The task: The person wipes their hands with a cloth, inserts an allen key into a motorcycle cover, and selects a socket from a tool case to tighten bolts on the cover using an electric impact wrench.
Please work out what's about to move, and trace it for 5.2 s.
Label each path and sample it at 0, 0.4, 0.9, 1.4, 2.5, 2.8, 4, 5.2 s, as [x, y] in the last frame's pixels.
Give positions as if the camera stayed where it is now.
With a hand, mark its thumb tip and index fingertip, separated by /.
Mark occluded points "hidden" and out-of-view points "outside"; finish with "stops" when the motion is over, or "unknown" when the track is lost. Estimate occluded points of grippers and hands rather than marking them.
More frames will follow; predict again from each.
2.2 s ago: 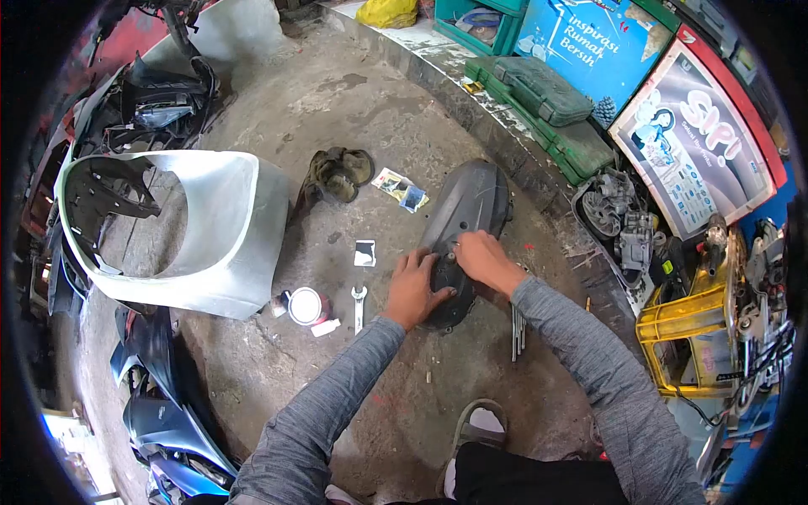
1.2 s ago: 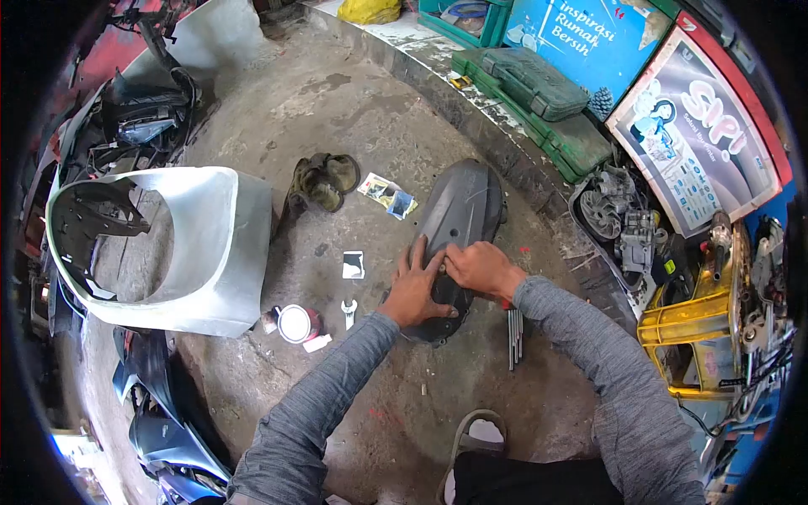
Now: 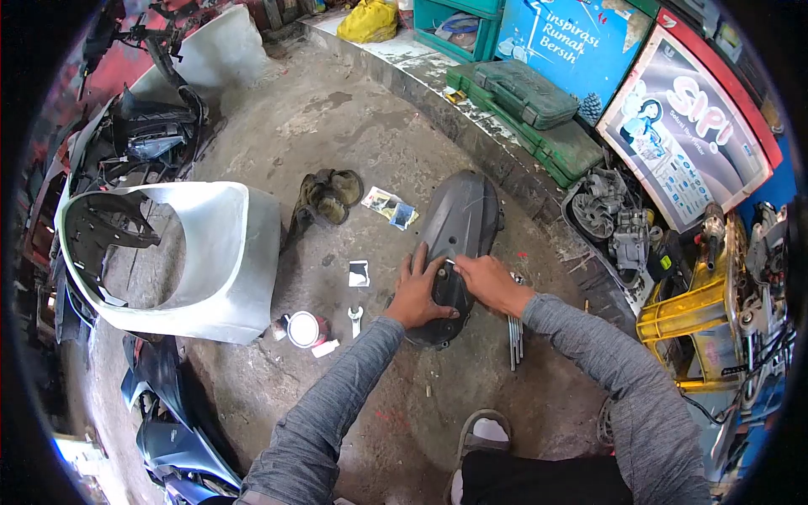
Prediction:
silver allen key: [453, 263] [453, 261] [454, 260] [454, 259] [461, 247] [463, 245] [442, 278] [449, 271]
left hand: [451, 314]/[443, 254] [457, 296]/[439, 247] [462, 305]/[450, 250] [462, 306]/[448, 252] [475, 293]/[457, 240] [478, 290]/[459, 239] [432, 284]/[394, 254] [430, 288]/[398, 249]
right hand: [458, 265]/[462, 265] [463, 266]/[463, 260] [469, 267]/[461, 254] [470, 265]/[461, 254] [469, 247]/[472, 239] [470, 251]/[475, 243] [452, 289]/[454, 281] [450, 274]/[457, 275]

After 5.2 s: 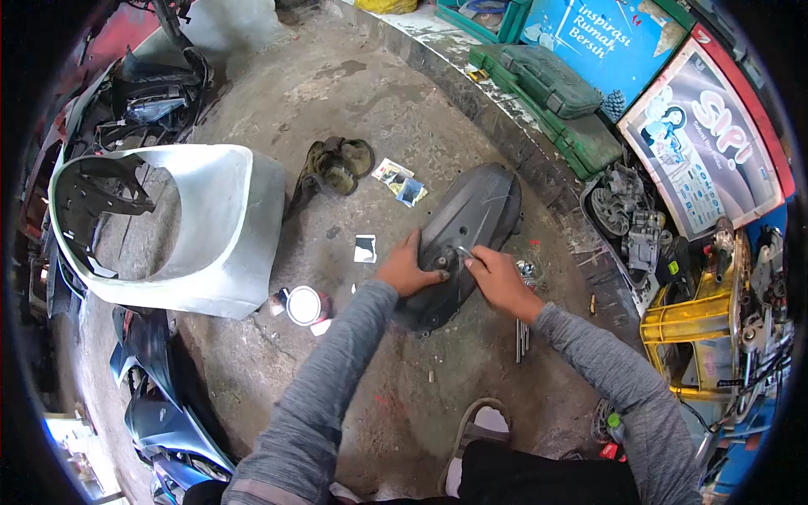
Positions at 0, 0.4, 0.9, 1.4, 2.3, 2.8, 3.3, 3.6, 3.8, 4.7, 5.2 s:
dark grey motorcycle cover: [458, 242] [451, 248] [449, 251] [451, 252] [456, 246] [453, 247] [452, 244] [456, 247] [457, 246] [462, 242] [450, 187]
silver allen key: [466, 254] [444, 316] [439, 321] [439, 320] [438, 318] [435, 322] [436, 313] [442, 324] [440, 322] [456, 256] [462, 254]
left hand: [443, 270]/[410, 225] [410, 310]/[375, 265] [414, 322]/[370, 268] [417, 324]/[382, 260] [422, 331]/[417, 262] [430, 332]/[384, 268] [424, 324]/[370, 259] [434, 332]/[377, 270] [433, 331]/[378, 273] [422, 239]/[405, 251] [434, 247]/[391, 236]
right hand: [468, 257]/[474, 258] [447, 318]/[447, 311] [442, 324]/[443, 317] [439, 322]/[443, 318] [454, 323]/[451, 317] [436, 323]/[447, 318] [436, 316]/[448, 313] [441, 325]/[452, 322] [439, 324]/[449, 319] [450, 262]/[466, 260] [458, 260]/[474, 253]

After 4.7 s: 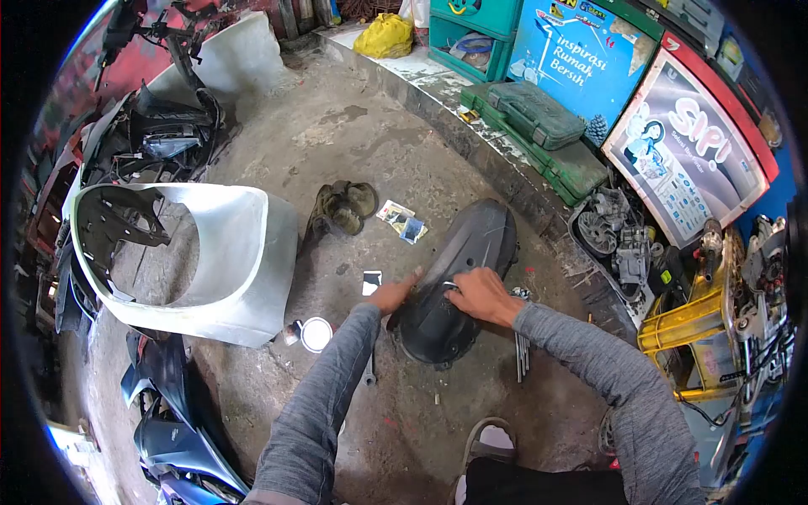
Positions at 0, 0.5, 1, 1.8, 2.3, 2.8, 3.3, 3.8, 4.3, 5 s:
dark grey motorcycle cover: [460, 273] [444, 224] [394, 205] [378, 219] [384, 217] [397, 220] [396, 215] [390, 196] [406, 198] [376, 192]
silver allen key: [453, 285] [457, 282] [448, 277] [471, 280] [470, 292] [474, 282] [466, 246] [457, 230] [462, 233] [451, 229]
left hand: [423, 272]/[409, 284] [433, 277]/[395, 270] [419, 287]/[372, 269] [353, 194]/[348, 184] [367, 200]/[362, 190] [399, 205]/[390, 199] [387, 184]/[375, 182] [366, 155]/[359, 157] [385, 170]/[372, 168] [345, 153]/[339, 153]
right hand: [449, 291]/[463, 288] [454, 287]/[469, 281] [445, 282]/[456, 271] [450, 236]/[453, 248] [455, 238]/[452, 256] [463, 242]/[459, 256] [469, 263]/[476, 259] [466, 245]/[470, 239] [459, 278]/[464, 271] [451, 238]/[456, 239]

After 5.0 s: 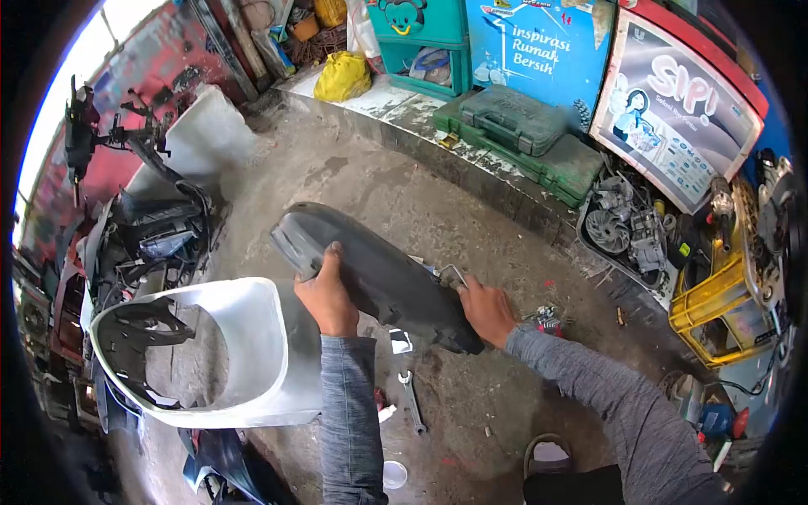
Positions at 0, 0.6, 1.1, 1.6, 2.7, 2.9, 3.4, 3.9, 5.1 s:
dark grey motorcycle cover: [376, 274] [375, 281] [377, 282] [381, 280] [405, 267] [404, 269] [391, 276] [386, 292] [464, 310]
silver allen key: [461, 278] [457, 285] [467, 306] [468, 306] [480, 280] [480, 282] [476, 297] [464, 283] [497, 267]
left hand: [333, 245]/[328, 244] [329, 258]/[326, 254] [336, 260]/[331, 257] [353, 260]/[348, 259] [402, 248]/[388, 244] [399, 250]/[385, 245] [363, 258]/[353, 253] [352, 293]/[340, 282] [412, 348]/[424, 342]
right hand: [463, 288]/[468, 286] [460, 291]/[468, 295] [458, 291]/[462, 300] [462, 294]/[469, 302] [483, 288]/[488, 284] [489, 304]/[494, 298] [471, 295]/[476, 305] [455, 296]/[460, 298] [499, 279]/[507, 272]

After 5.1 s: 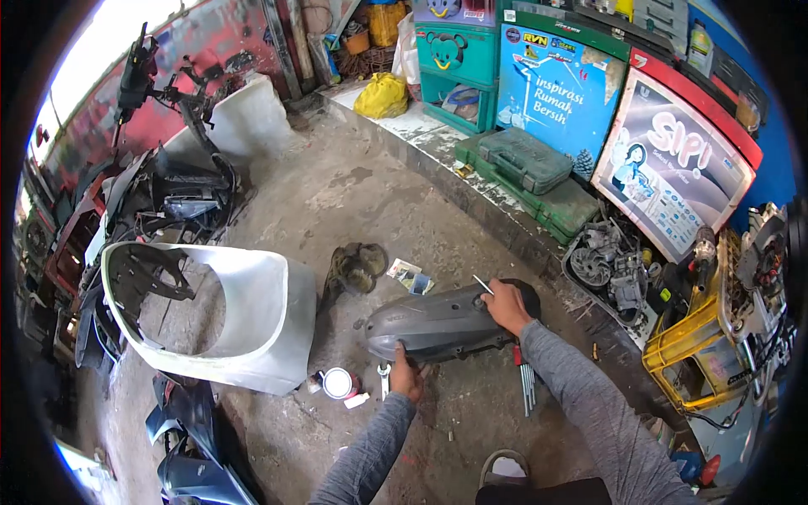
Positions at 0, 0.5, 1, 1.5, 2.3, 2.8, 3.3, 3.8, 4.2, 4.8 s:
dark grey motorcycle cover: [449, 322] [459, 326] [479, 329] stops
silver allen key: [485, 285] [497, 290] [454, 318] [512, 308] [546, 355] [546, 355] [546, 355] hidden hidden hidden
grey socket tray with sockets: hidden hidden [696, 64] [696, 64] [696, 64] [696, 64] [696, 64] [628, 31] [626, 40] [625, 44]
left hand: [396, 340]/[408, 341] [432, 346]/[435, 347] [450, 306]/[451, 309] [494, 309]/[490, 306] [562, 295]/[557, 294] [583, 216]/[574, 216] [644, 4]/[631, 8] [624, 24]/[610, 31] [609, 16]/[601, 25] [608, 25]/[606, 39]
right hand: [484, 293]/[492, 289] [496, 297]/[504, 295] [468, 324]/[467, 312] [523, 322]/[529, 314] [566, 300]/[569, 301] [581, 221]/[580, 220] [659, 10]/[661, 19] [654, 33]/[659, 39] [660, 47]/[669, 54] [661, 42]/[669, 57]

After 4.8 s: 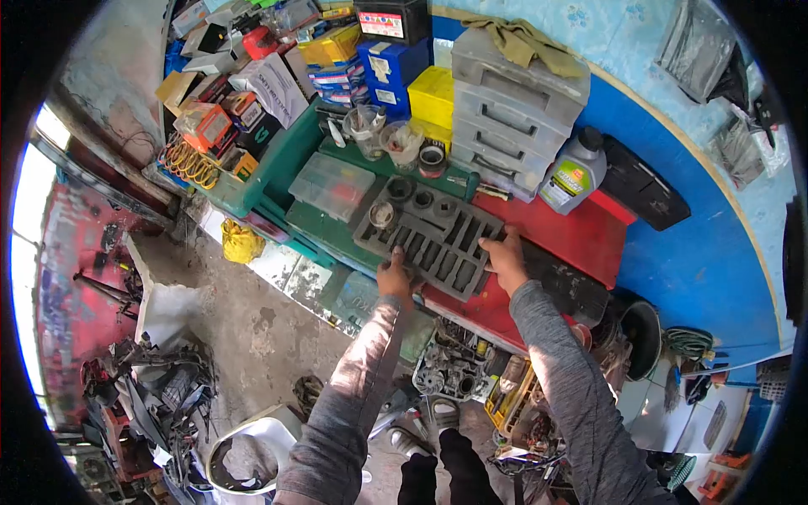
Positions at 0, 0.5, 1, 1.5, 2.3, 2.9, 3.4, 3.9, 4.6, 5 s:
grey socket tray with sockets: [428, 236] [429, 237] [427, 235] [408, 228] [394, 221] [393, 222] [396, 223] [395, 225] [401, 239] [404, 242]
flat black tool case: [524, 259] [524, 259] [524, 259] [524, 259] [524, 259] [524, 259] [462, 256] [459, 262] [435, 302] [432, 313]
left hand: [397, 245]/[399, 253] [401, 245]/[407, 252] [389, 239]/[383, 248] [368, 233]/[365, 240] [359, 222]/[347, 238] [366, 223]/[352, 230] [365, 224]/[346, 231] [365, 227]/[349, 237] [360, 238]/[353, 243] [364, 240]/[360, 241]
right hand: [479, 238]/[497, 225] [481, 238]/[498, 226] [478, 237]/[487, 226] [455, 227]/[460, 219] [442, 226]/[447, 220] [439, 247]/[456, 230] [436, 285]/[458, 234] [437, 278]/[466, 223] [422, 312]/[467, 273] [445, 304]/[470, 294]

